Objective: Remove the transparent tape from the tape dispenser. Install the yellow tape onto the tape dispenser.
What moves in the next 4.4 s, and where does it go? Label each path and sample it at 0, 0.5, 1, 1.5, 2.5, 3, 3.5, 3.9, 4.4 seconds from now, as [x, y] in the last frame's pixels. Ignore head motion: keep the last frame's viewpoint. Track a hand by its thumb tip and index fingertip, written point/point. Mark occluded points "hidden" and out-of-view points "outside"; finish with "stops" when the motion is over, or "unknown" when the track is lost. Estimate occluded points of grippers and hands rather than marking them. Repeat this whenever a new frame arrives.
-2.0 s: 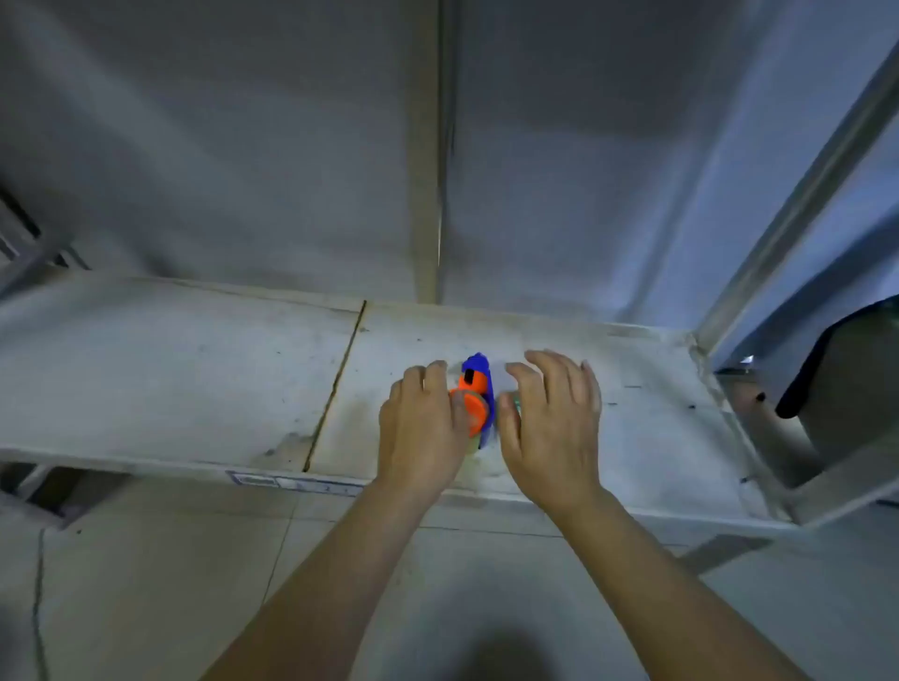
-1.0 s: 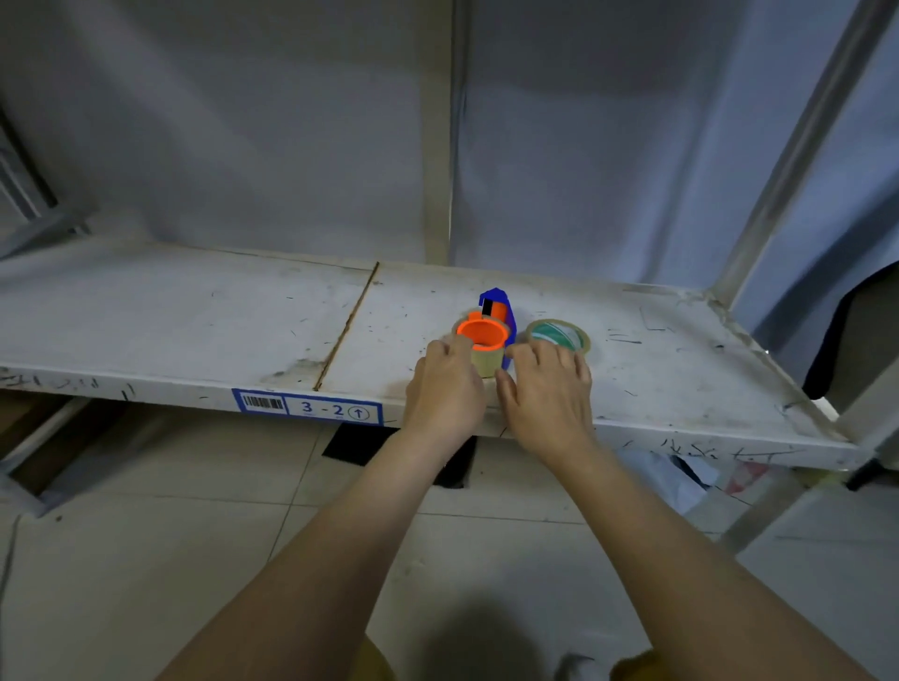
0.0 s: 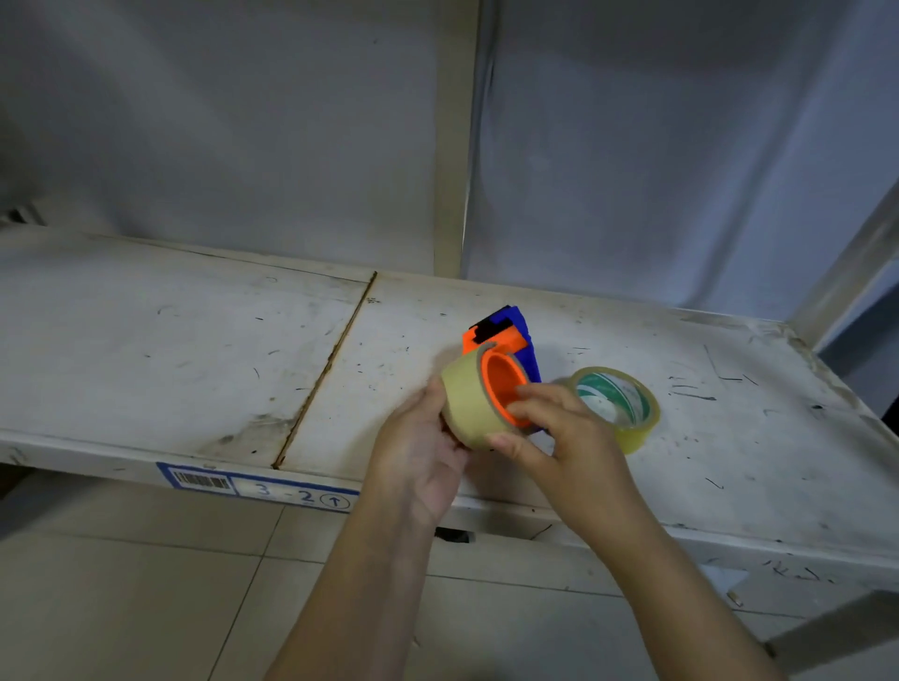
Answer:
orange and blue tape dispenser: [500, 365] [536, 373] [547, 369] [512, 426] [376, 349] [402, 395] [403, 410] [375, 403] [375, 403]
transparent tape roll: [485, 397] [516, 410] [536, 411] [507, 444] [507, 414] [515, 419] stops
yellow tape roll: [614, 407] [614, 407] [614, 407] [614, 407] [614, 407] [616, 399] [610, 401] [548, 360] [479, 414]
left hand: [433, 378]/[467, 380] [465, 379]/[501, 382] [465, 383]/[504, 390] [443, 386]/[465, 406] [330, 374]/[341, 359] [366, 405]/[367, 398] [346, 439]/[324, 405] [526, 374]/[490, 304] [381, 347]/[415, 348]
right hand: [486, 438]/[493, 404] [479, 467]/[537, 352] [494, 462]/[559, 349] [485, 520]/[501, 367] [475, 429]/[544, 358] [572, 382]/[578, 383] [620, 413]/[614, 401] [557, 362]/[553, 369] [493, 411]/[490, 424]

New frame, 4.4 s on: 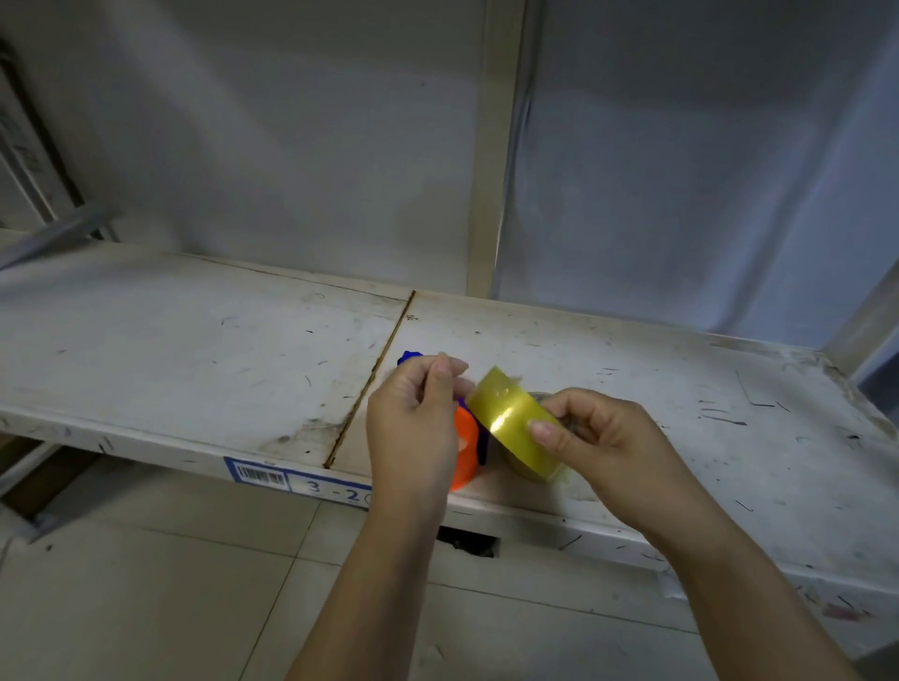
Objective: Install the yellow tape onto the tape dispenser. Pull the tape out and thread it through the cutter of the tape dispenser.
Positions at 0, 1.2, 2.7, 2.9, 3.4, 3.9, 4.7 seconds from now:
orange and blue tape dispenser: [461, 438] [427, 373] [471, 342] [490, 349] [547, 354] [527, 379] [553, 433]
yellow tape roll: [517, 424] [505, 368] [527, 408] [546, 417] [532, 424] [521, 436] [547, 449]
left hand: [432, 360]/[462, 362] [421, 355]/[403, 368] [436, 366]/[446, 355] [451, 370]/[469, 364] [480, 358]/[523, 356] [474, 370]/[493, 372] [580, 464]/[520, 400]
right hand: [532, 422]/[529, 433] [557, 374]/[528, 374] [501, 428]/[556, 356] [524, 414]/[556, 331] [495, 423]/[535, 357] [566, 375]/[581, 342] [554, 398]/[547, 413]

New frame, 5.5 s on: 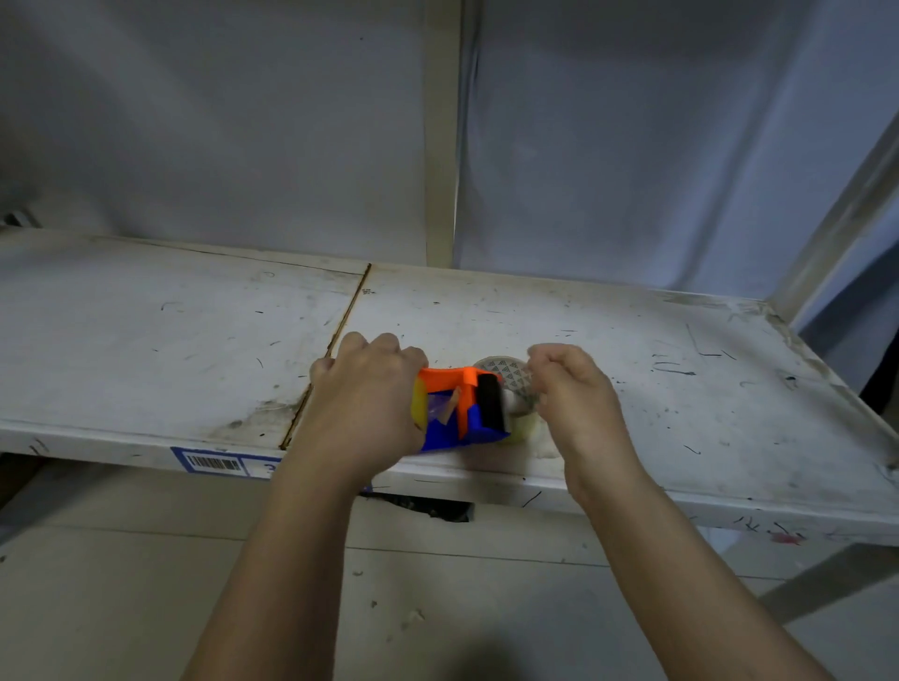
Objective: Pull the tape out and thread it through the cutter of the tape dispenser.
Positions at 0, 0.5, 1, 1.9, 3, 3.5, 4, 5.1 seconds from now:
orange and blue tape dispenser: [447, 409] [471, 401] [495, 409] [483, 408] [477, 406] [476, 405] [491, 417] [486, 413]
transparent tape roll: [508, 389] [580, 387] [593, 381] stops
yellow tape roll: [419, 404] [448, 399] [480, 406] [462, 399] [447, 392] [447, 394] [414, 379] [412, 377]
left hand: [426, 416]/[429, 355] [461, 412]/[455, 351] [493, 427]/[483, 366] [479, 428]/[479, 363] [477, 427]/[471, 363] [476, 426]/[472, 360] [474, 412]/[519, 361] [518, 442]/[506, 391]
right hand: [529, 359]/[515, 353] [567, 397]/[576, 407] [500, 390]/[514, 425] [552, 393]/[558, 413] [622, 402]/[627, 414] [630, 401]/[642, 407] [631, 392]/[630, 401] [626, 410]/[641, 414]

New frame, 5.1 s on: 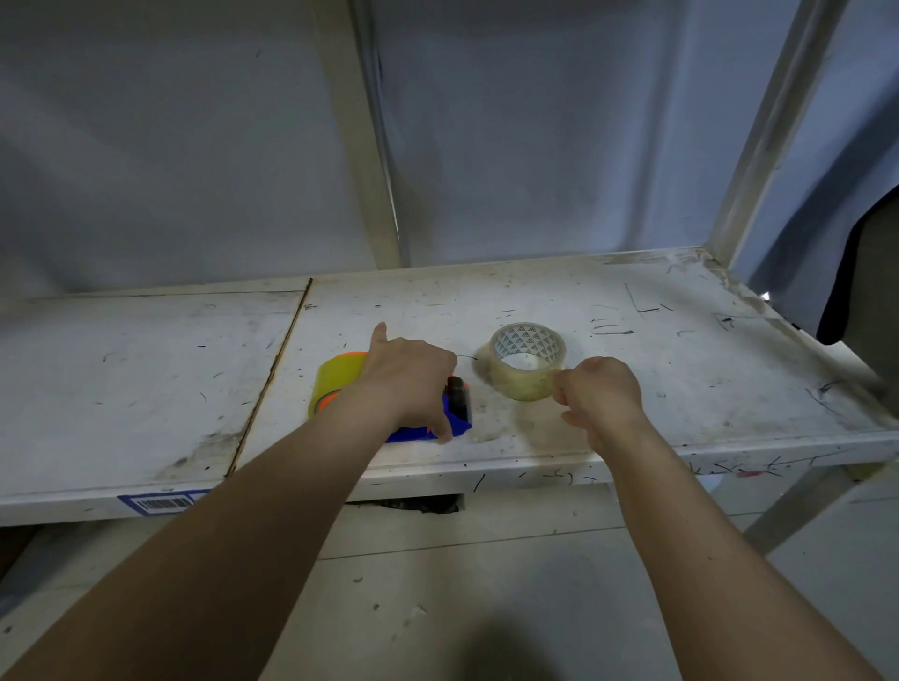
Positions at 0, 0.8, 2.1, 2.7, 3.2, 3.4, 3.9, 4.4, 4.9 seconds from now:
orange and blue tape dispenser: [421, 407] [434, 361] [441, 361] [442, 361] [431, 361] [434, 363] [435, 360] [428, 363] [427, 363]
yellow tape roll: [341, 386] [420, 400] [428, 398] [427, 397] stops
left hand: [455, 431]/[440, 383] [455, 351]/[438, 311] [464, 352]/[446, 309] [465, 349]/[452, 308] [454, 344]/[436, 305] [458, 348]/[442, 309] [454, 342]/[437, 303] [418, 296]/[421, 296] [382, 376]/[375, 377]
right hand: [555, 381]/[567, 382] [480, 361]/[481, 371] [450, 388]/[490, 292] [442, 385]/[500, 316] [438, 396]/[480, 335] [447, 394]/[454, 354] [475, 387]/[488, 350] [440, 401]/[452, 356] [430, 382]/[466, 374]

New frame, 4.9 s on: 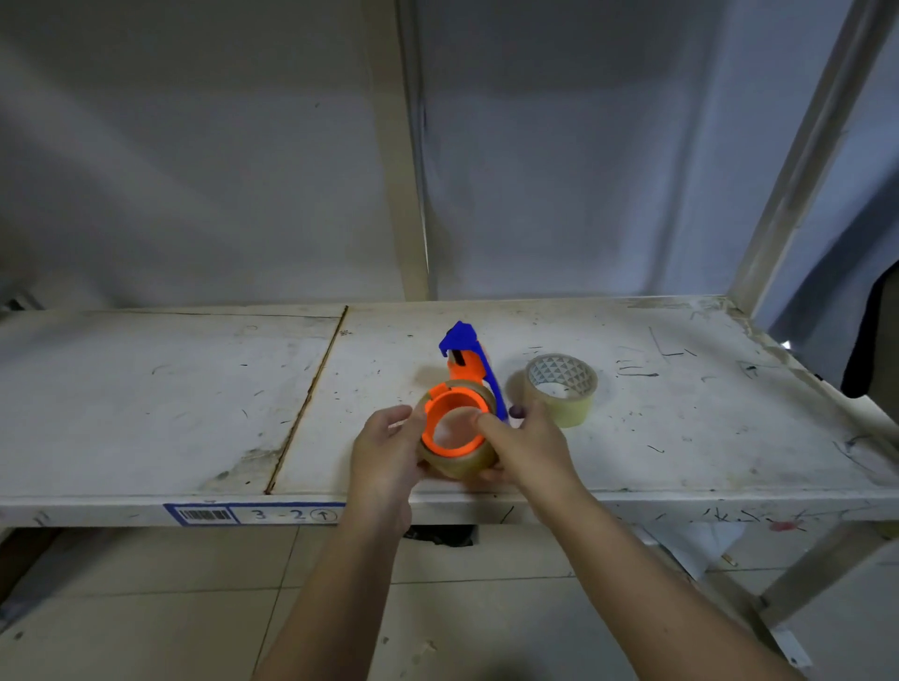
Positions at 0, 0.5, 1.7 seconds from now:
transparent tape roll: [559, 389] [559, 389] [540, 392]
left hand: [422, 405]/[412, 405] [423, 416]/[401, 401] [426, 403]/[405, 379]
right hand: [468, 413]/[499, 407] [472, 407]/[486, 416] [544, 416]/[540, 386]

